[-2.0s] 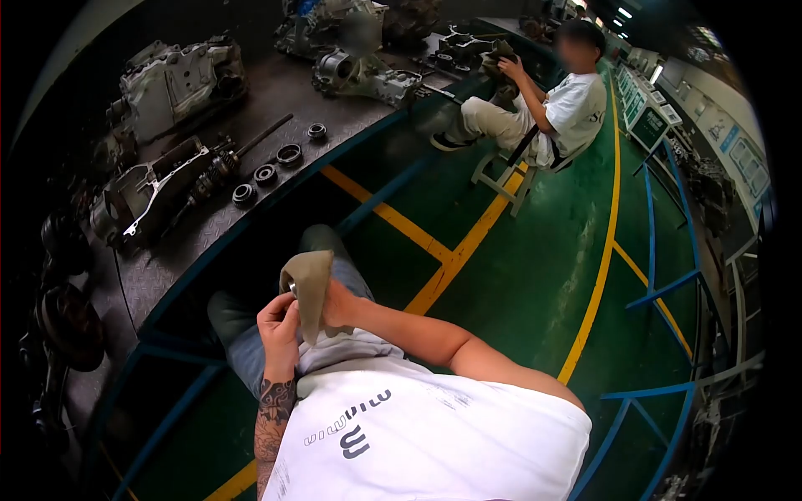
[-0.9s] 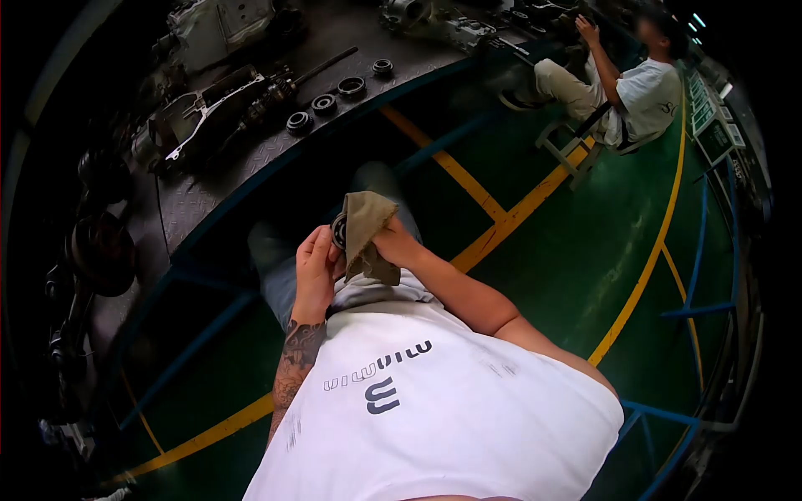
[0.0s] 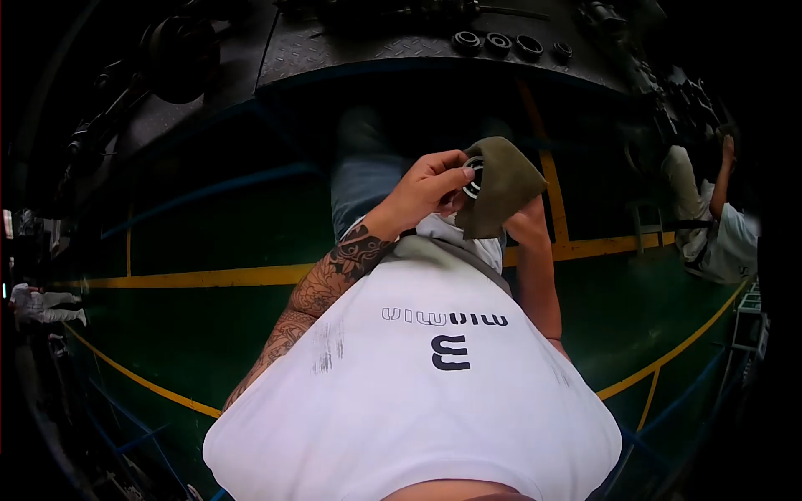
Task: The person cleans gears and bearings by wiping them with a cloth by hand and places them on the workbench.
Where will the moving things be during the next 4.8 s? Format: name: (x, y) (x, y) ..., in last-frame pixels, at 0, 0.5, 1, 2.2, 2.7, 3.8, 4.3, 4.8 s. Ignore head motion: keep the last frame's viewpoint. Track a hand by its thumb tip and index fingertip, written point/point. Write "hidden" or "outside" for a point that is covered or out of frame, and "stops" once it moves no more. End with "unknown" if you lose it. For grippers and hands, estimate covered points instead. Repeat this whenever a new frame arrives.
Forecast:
olive-brown cloth: (504, 184) (524, 181) (523, 184) (503, 182) (503, 182) (488, 164) (494, 138) (525, 167)
steel ball bearing: (474, 177) (493, 174) (490, 171) (471, 185) (474, 186) (457, 166) (468, 147) (495, 170)
left hand: (472, 172)/(471, 181) (476, 172)/(482, 179) (484, 196)/(479, 175) (477, 207)/(473, 162) (470, 206)/(475, 160) (461, 193)/(465, 144) (485, 170)/(483, 121) (493, 196)/(505, 146)
right hand: (483, 204)/(491, 166) (516, 187)/(510, 154) (502, 192)/(506, 156) (486, 193)/(496, 151) (489, 186)/(497, 150) (477, 160)/(486, 129) (485, 143)/(497, 111) (513, 161)/(529, 135)

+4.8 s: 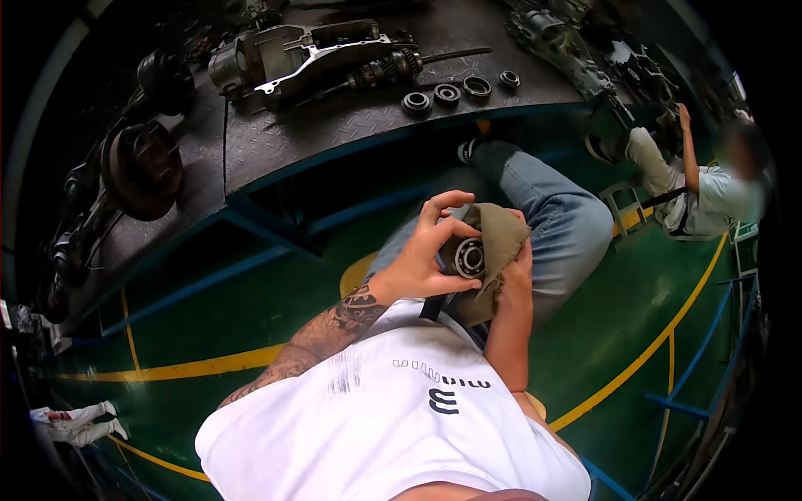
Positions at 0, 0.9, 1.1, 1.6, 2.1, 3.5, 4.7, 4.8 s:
olive-brown cloth: (497, 245) (508, 263) (491, 258) (507, 255) (507, 250) (517, 236) (531, 217) (537, 214)
steel ball bearing: (471, 258) (483, 290) (472, 277) (495, 279) (498, 261) (382, 114) stops
dark steel toothed gear: (417, 105) (417, 105) (417, 105) (417, 105) (417, 105) (417, 105) (430, 96) (449, 101)
left hand: (473, 284)/(476, 237) (482, 316)/(493, 262) (476, 296)/(478, 249) (488, 306)/(495, 249) (490, 289)/(497, 231) (397, 122)/(380, 91) (445, 106)/(425, 83) (460, 105)/(444, 90)
right hand: (486, 244)/(497, 210) (491, 258)/(487, 226) (483, 256)/(483, 215) (499, 261)/(503, 217) (500, 251)/(506, 212) (552, 214)/(536, 198) (563, 228)/(545, 193) (567, 224)/(548, 192)

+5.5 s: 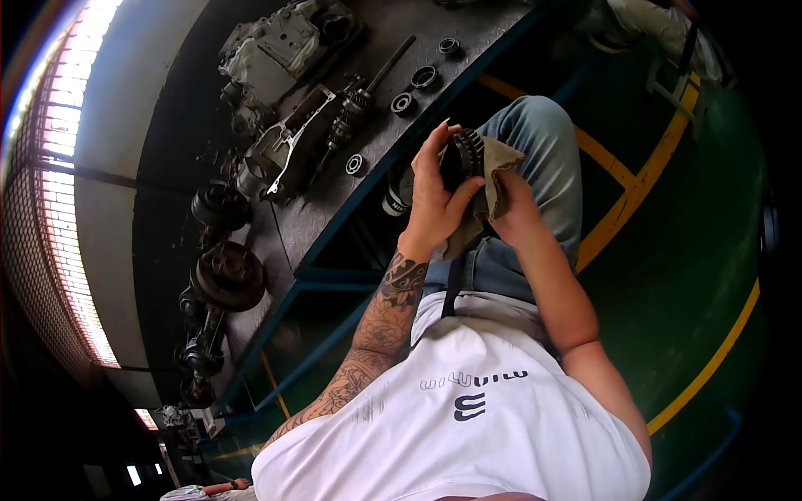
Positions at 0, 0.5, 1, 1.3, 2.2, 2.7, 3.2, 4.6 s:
olive-brown cloth: (494, 175) (493, 187) (507, 191) (505, 198) (498, 199) (518, 200) (513, 197) (521, 208)
dark steel toothed gear: (465, 154) (470, 170) (485, 184) (484, 185) (519, 172) (518, 171) (511, 182) (507, 177)
left hand: (481, 182)/(447, 126) (476, 193)/(470, 136) (490, 207)/(494, 140) (494, 209)/(483, 139) (493, 207)/(489, 181) (512, 193)/(493, 154) (504, 195)/(498, 161) (505, 193)/(482, 157)
right hand: (498, 163)/(475, 152) (507, 164)/(481, 151) (510, 149)/(481, 140) (506, 159)/(473, 150) (551, 156)/(513, 143) (517, 165)/(492, 144) (501, 176)/(493, 144) (513, 175)/(490, 165)

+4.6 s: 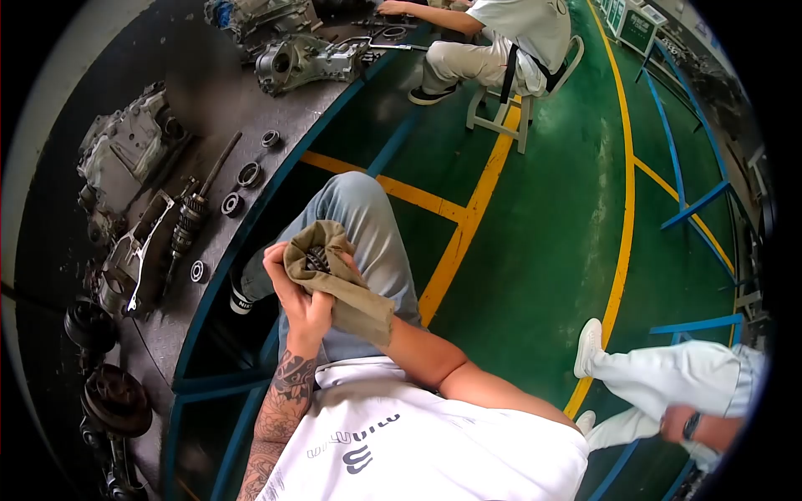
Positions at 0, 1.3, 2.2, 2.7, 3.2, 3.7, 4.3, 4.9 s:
olive-brown cloth: (338, 282) (264, 263) (274, 262) (269, 260) (293, 287) (259, 258) (251, 251) (287, 243)
dark steel toothed gear: (317, 261) hidden hidden (263, 257) hidden hidden hidden (286, 229)
left hand: (319, 274)/(294, 249) (262, 244)/(250, 243) (252, 259)/(251, 219) (251, 242)/(280, 228) (281, 268)/(271, 221) (247, 229)/(265, 212) (240, 268)/(237, 220) (280, 242)/(262, 218)
right hand: (326, 256)/(305, 252) (253, 254)/(263, 229) (278, 243)/(276, 251) (253, 263)/(255, 225) (291, 250)/(290, 250) (250, 267)/(254, 221) (255, 247)/(254, 223) (294, 217)/(285, 212)

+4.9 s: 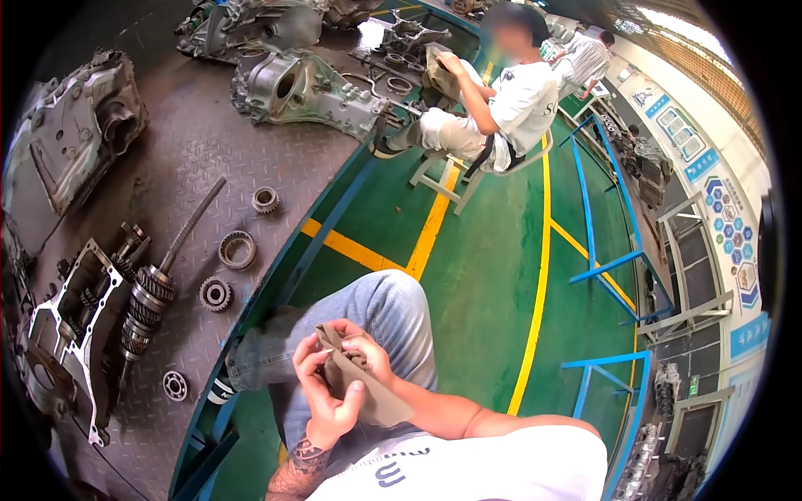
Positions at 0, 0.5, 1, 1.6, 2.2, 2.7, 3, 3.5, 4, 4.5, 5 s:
olive-brown cloth: (358, 380) (354, 384) (354, 394) (313, 400) (339, 398) (321, 387) (306, 391) (312, 389) (295, 388) (286, 396) (295, 398)
dark steel toothed gear: (351, 362) hidden hidden hidden (344, 378) (340, 376) (328, 379) (327, 379) (300, 386) (297, 384) (309, 387)
left hand: (356, 383)/(322, 353) (353, 385)/(311, 348) (353, 380)/(337, 350) (332, 376)/(320, 359) (367, 389)/(353, 361) (332, 372)/(352, 375) (317, 369)/(345, 376) (318, 367)/(340, 364) (314, 379)/(323, 373) (310, 365)/(300, 345) (296, 366)/(304, 355)
right hand: (347, 341)/(326, 329) (343, 352)/(337, 353) (348, 356)/(336, 359) (320, 391)/(305, 363) (337, 351)/(337, 355) (329, 346)/(325, 341) (341, 366)/(318, 345) (359, 345)/(320, 346) (339, 414)/(337, 387) (316, 410)/(294, 363) (327, 408)/(300, 365)

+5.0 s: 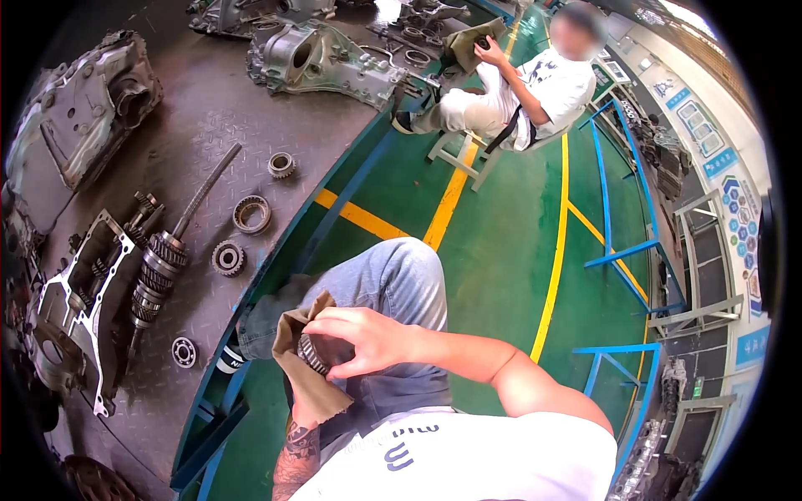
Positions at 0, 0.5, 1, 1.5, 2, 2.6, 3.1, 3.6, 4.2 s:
olive-brown cloth: (305, 363) (305, 364) (313, 366) (324, 371) (326, 377) (315, 381) (318, 378) (294, 378) (303, 372)
dark steel toothed gear: (320, 352) (322, 354) (332, 354) (339, 362) (332, 357) (323, 356) (325, 351) (321, 356) (309, 356)
left hand: (307, 329)/(315, 319) (332, 349)/(306, 313) (318, 341)/(301, 330) (322, 376)/(309, 340) (312, 366)/(311, 342) (324, 360)/(300, 339) (332, 357)/(307, 334) (329, 358)/(312, 326) (330, 368)/(307, 333)
right hand: (336, 375)/(311, 329) (338, 371)/(313, 342) (345, 374)/(323, 333) (347, 379)/(327, 340) (340, 370)/(315, 342) (328, 383)/(311, 338) (327, 379)/(309, 333) (328, 375)/(312, 331) (319, 369)/(295, 342)

